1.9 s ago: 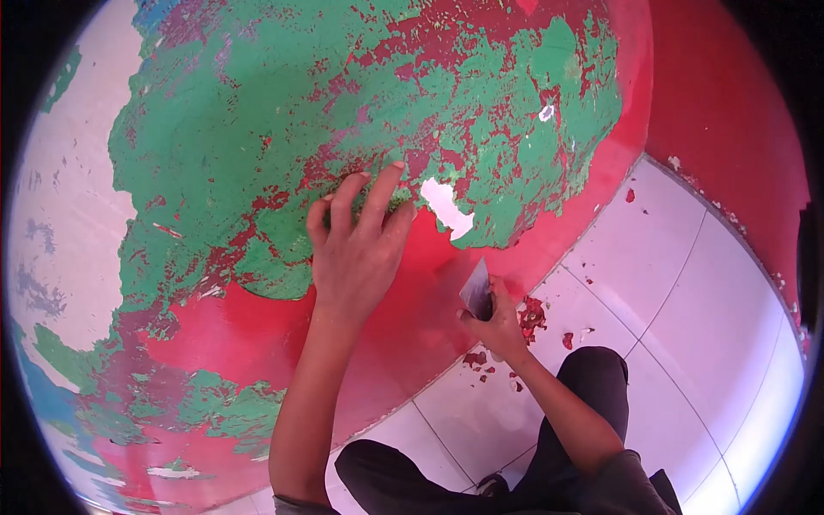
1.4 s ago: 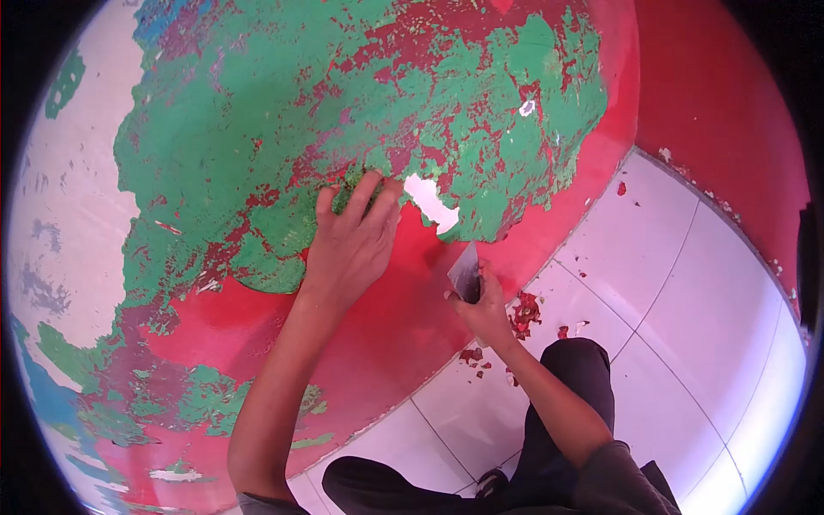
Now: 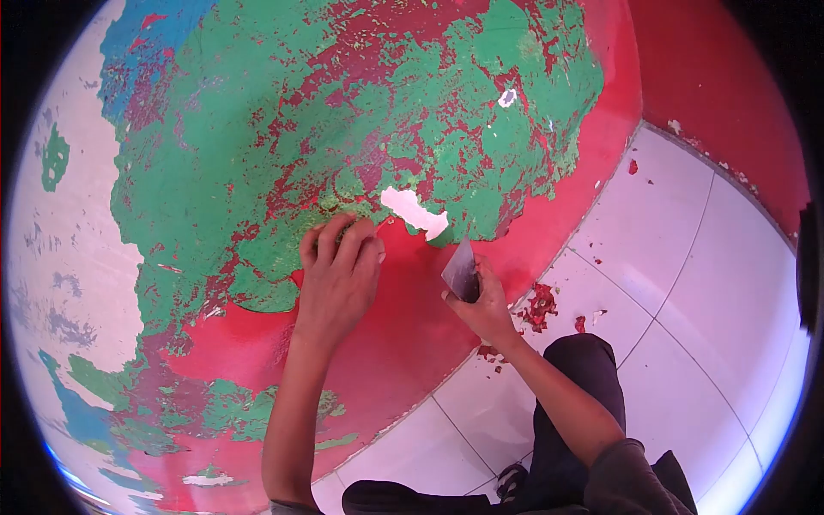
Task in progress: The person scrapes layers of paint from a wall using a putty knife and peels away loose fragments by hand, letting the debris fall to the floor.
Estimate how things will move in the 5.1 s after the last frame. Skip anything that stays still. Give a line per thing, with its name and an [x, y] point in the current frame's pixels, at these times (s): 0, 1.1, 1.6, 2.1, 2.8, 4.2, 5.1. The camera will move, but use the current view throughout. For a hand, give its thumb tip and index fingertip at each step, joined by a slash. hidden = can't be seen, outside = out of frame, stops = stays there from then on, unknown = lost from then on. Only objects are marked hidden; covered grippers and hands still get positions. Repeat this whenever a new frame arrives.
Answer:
metal putty knife: [463, 279] [470, 282] [474, 278] [470, 275] [448, 288] [405, 236] [402, 240]
left hand: [375, 256]/[376, 246] [371, 233]/[378, 249] [403, 302]/[400, 310] [376, 230]/[374, 225] [354, 215]/[342, 195] [357, 229]/[361, 206] [351, 226]/[349, 198]
right hand: [445, 292]/[460, 260] [450, 295]/[464, 264] [453, 287]/[468, 259] [449, 286]/[464, 257] [426, 302]/[443, 271] [399, 227]/[410, 213] [395, 235]/[404, 218]

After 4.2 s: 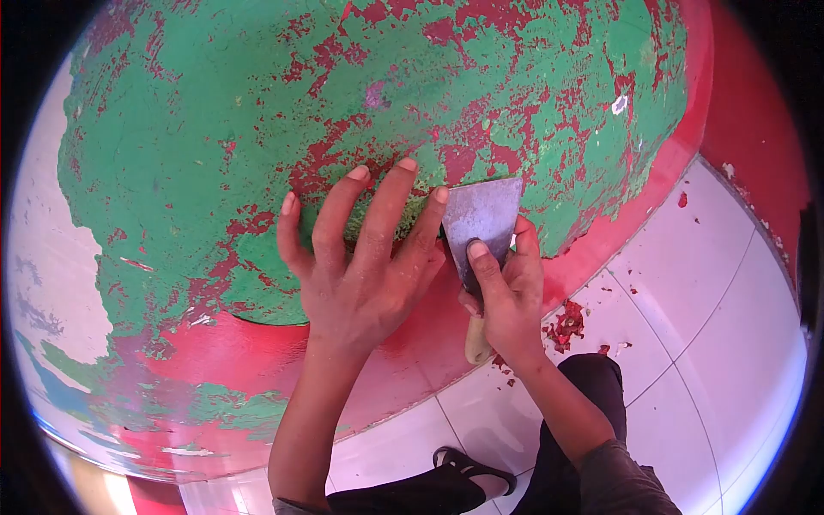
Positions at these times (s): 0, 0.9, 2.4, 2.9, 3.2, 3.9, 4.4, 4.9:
metal putty knife: [480, 251] [475, 256] [506, 248] [540, 232] [542, 231] [584, 223] [606, 225] [558, 227]
left hand: [421, 233]/[434, 203] [414, 228]/[422, 190] [417, 242]/[421, 224] [418, 235]/[431, 206] [414, 237]/[414, 214] [428, 198]/[429, 170] [456, 368]/[458, 353] [289, 348]/[243, 299]
right hand: [477, 240]/[489, 220] [470, 250]/[480, 225] [499, 242]/[522, 218] [535, 226]/[551, 204] [536, 229]/[556, 202] [583, 226]/[599, 196] [607, 217]/[621, 193] [552, 233]/[570, 201]

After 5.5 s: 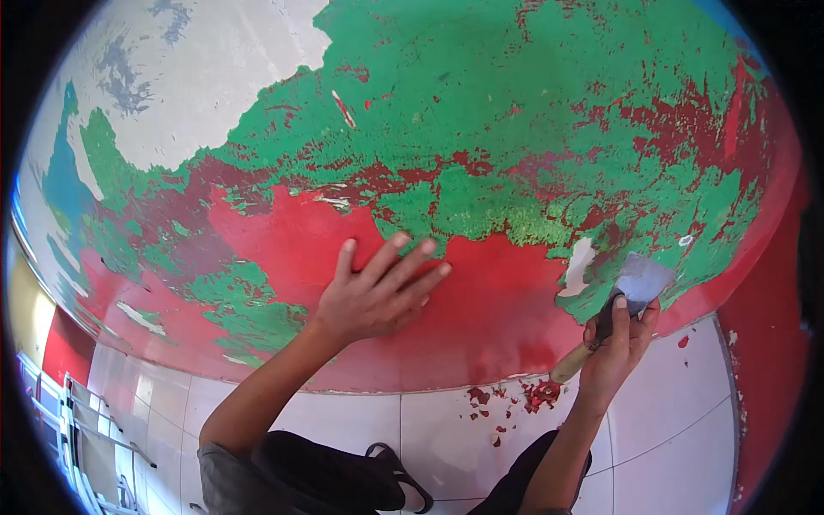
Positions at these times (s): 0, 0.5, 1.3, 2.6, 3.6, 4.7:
metal putty knife: [627, 299] [573, 288] [455, 258] [393, 245] [415, 250] [416, 256]
left hand: [422, 295]/[442, 260] [404, 307]/[420, 300] [376, 266]/[349, 233] [340, 239]/[333, 203] [338, 249]/[328, 214] [336, 262]/[328, 230]
right hand: [621, 297]/[639, 283] [567, 290]/[590, 268] [445, 272]/[469, 231] [379, 250]/[424, 199] [400, 257]/[445, 205] [401, 272]/[432, 219]

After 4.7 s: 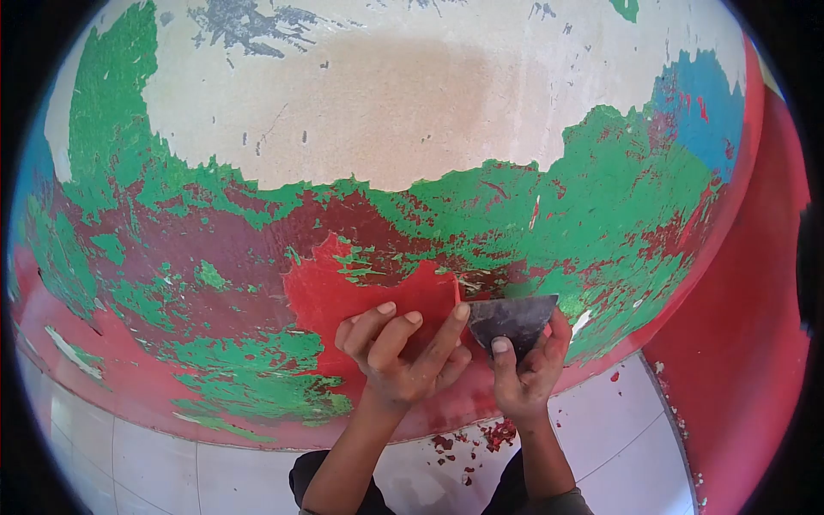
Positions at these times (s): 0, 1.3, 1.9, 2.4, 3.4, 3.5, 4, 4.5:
metal putty knife: [510, 332] [512, 316] [504, 311] [514, 327] [509, 307] [506, 307] [561, 343] [545, 345]
left hand: [461, 341]/[463, 311] [450, 322]/[442, 313] [439, 322]/[444, 285] [444, 322]/[440, 315] [437, 303]/[433, 291] [437, 307]/[433, 289] [487, 355]/[496, 332] [459, 326]/[454, 290]
right hand: [494, 345]/[525, 303] [506, 327]/[535, 285] [494, 325]/[526, 280] [507, 334]/[547, 295] [505, 326]/[533, 280] [505, 328]/[535, 279] [555, 352]/[585, 319] [543, 358]/[558, 330]

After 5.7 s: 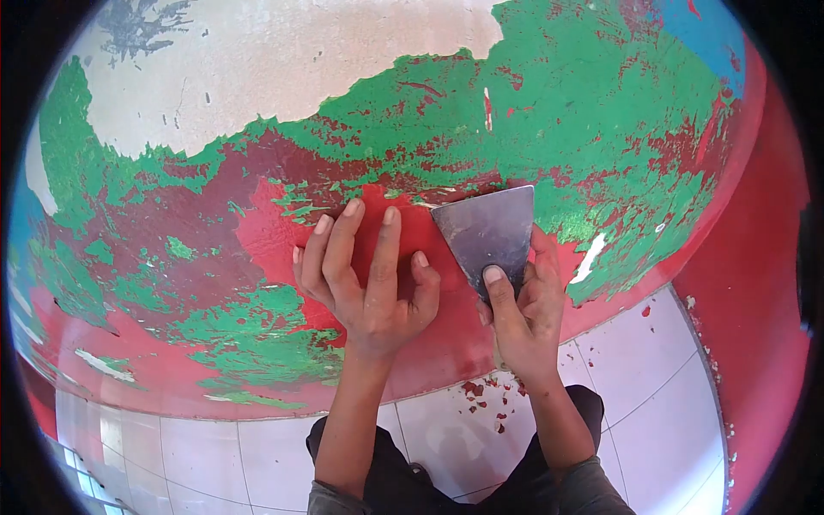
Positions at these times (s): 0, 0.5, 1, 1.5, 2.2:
metal putty knife: [493, 252] [494, 246] [536, 277] [541, 256] [554, 278]
left hand: [412, 254]/[393, 211] [426, 259]/[426, 223] [458, 278]/[433, 242] [468, 273]/[467, 261] [457, 285]/[475, 261]
right hand: [492, 268]/[510, 220] [498, 260]/[526, 212] [533, 289]/[547, 257] [543, 262]/[546, 230] [553, 288]/[563, 254]

